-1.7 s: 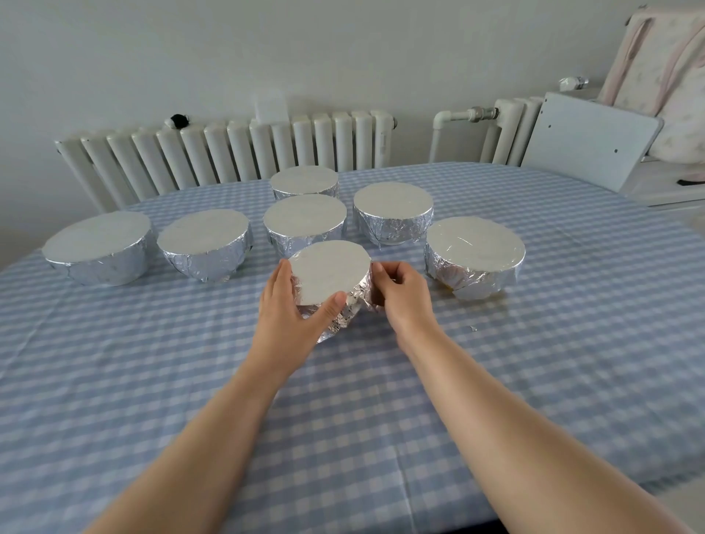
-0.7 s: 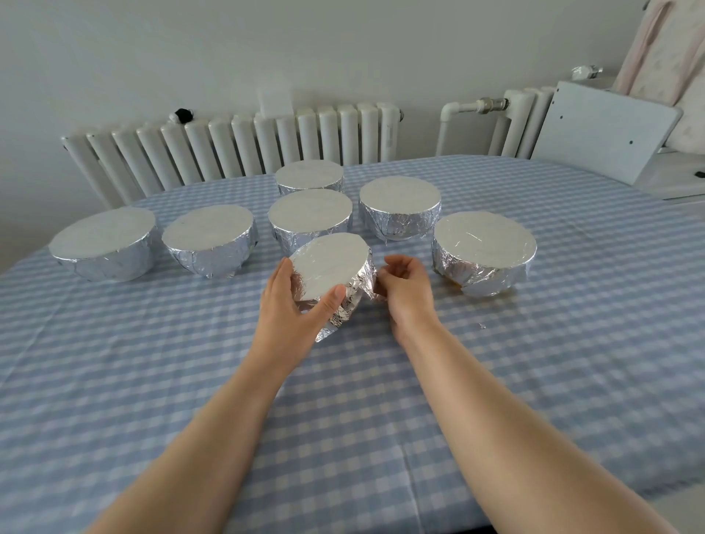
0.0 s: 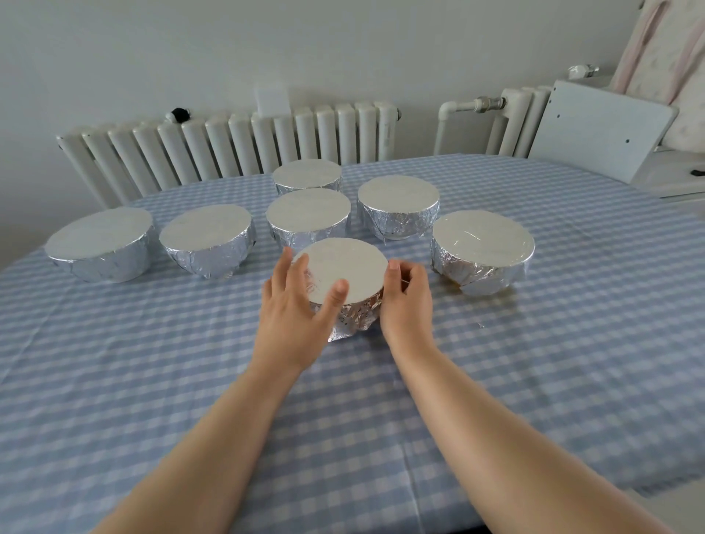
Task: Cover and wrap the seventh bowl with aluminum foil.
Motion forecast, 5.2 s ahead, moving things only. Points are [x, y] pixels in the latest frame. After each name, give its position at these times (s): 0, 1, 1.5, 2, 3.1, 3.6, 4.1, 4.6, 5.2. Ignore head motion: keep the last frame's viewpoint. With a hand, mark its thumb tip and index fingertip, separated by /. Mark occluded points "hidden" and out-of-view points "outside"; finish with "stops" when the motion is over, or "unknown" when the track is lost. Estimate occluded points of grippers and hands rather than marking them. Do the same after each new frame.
right hand: [394, 259]/[392, 267] [402, 280]/[385, 278] [404, 294]/[406, 298] [412, 317]/[417, 302] [415, 312]/[422, 293] [399, 307]/[384, 290] [385, 263]/[377, 252] [391, 260]/[379, 280] [379, 275]/[372, 277]

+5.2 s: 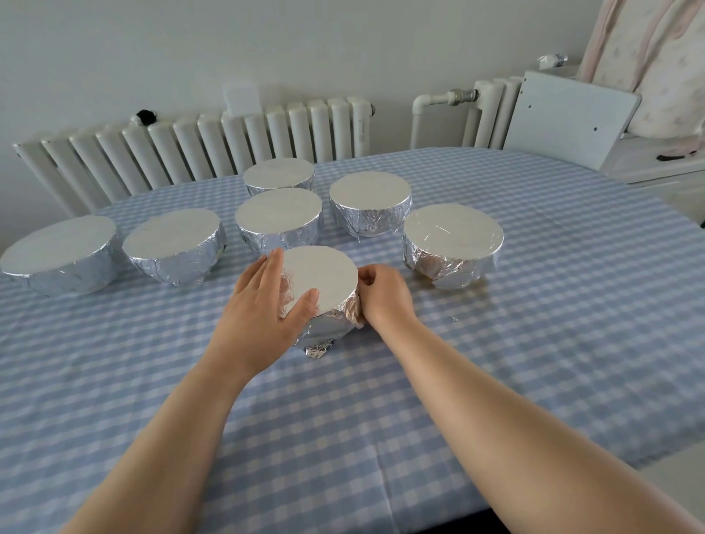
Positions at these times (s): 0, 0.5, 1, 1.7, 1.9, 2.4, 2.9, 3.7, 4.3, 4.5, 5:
left hand: [314, 293]/[277, 246] [327, 292]/[276, 249] [324, 297]/[264, 250] [328, 298]/[267, 262] [327, 298]/[264, 258] [329, 299]/[263, 251] [329, 301]/[265, 258] [336, 302]/[260, 256] [328, 307]/[261, 256] [328, 306]/[260, 256] [269, 258]/[256, 252]
right hand: [353, 274]/[346, 277] [376, 261]/[363, 276] [357, 262]/[349, 286] [346, 280]/[343, 284] [351, 281]/[347, 280] [372, 269]/[368, 264] [352, 265]/[351, 272] [361, 271]/[359, 270] [362, 286]/[351, 270] [363, 288]/[350, 271] [361, 240]/[352, 267]

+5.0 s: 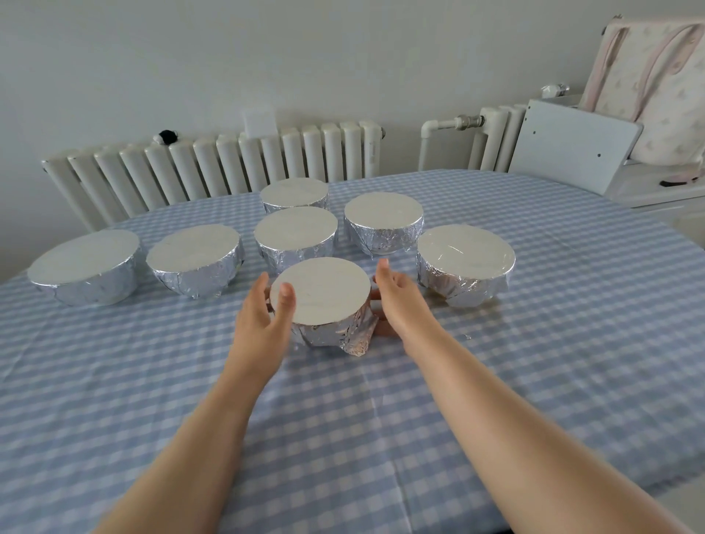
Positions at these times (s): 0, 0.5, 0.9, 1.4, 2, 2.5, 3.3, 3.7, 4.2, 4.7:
left hand: [292, 275]/[275, 269] [260, 274]/[264, 290] [343, 341]/[280, 263] [336, 333]/[272, 266] [340, 333]/[275, 265] [334, 325]/[278, 267] [329, 318]/[270, 267] [332, 318]/[277, 269] [337, 319]/[284, 275] [334, 315]/[288, 278]
right hand: [376, 259]/[367, 285] [375, 260]/[357, 282] [371, 278]/[358, 305] [345, 276]/[346, 288] [354, 276]/[362, 295] [348, 280]/[348, 286] [379, 282]/[371, 271] [340, 272]/[341, 283] [355, 284]/[349, 287] [351, 297]/[347, 290]

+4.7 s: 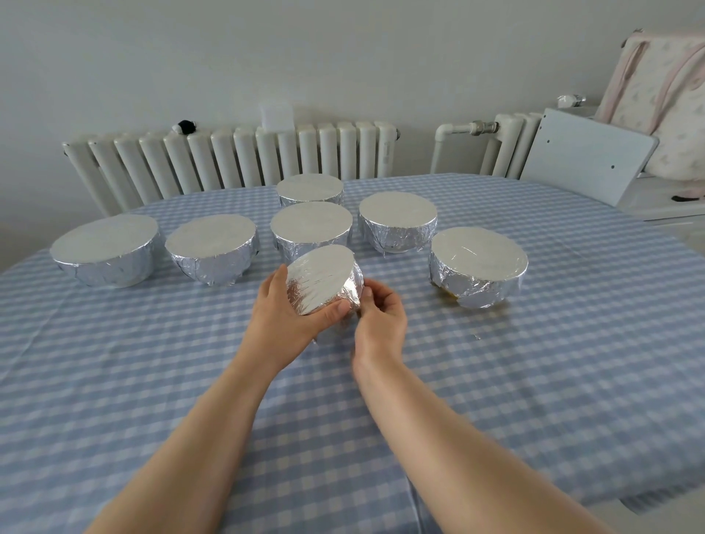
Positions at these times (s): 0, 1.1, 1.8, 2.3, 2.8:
foil-covered bowl: [326, 290] [334, 294] [333, 302] [334, 291] [333, 292]
left hand: [350, 305]/[303, 269] [363, 315]/[298, 249] [279, 274]/[303, 283] [295, 281]/[296, 283] [288, 274]/[278, 275]
right hand: [364, 291]/[361, 283] [378, 330]/[368, 302] [359, 306]/[357, 322] [356, 297]/[360, 311] [358, 295]/[360, 310]

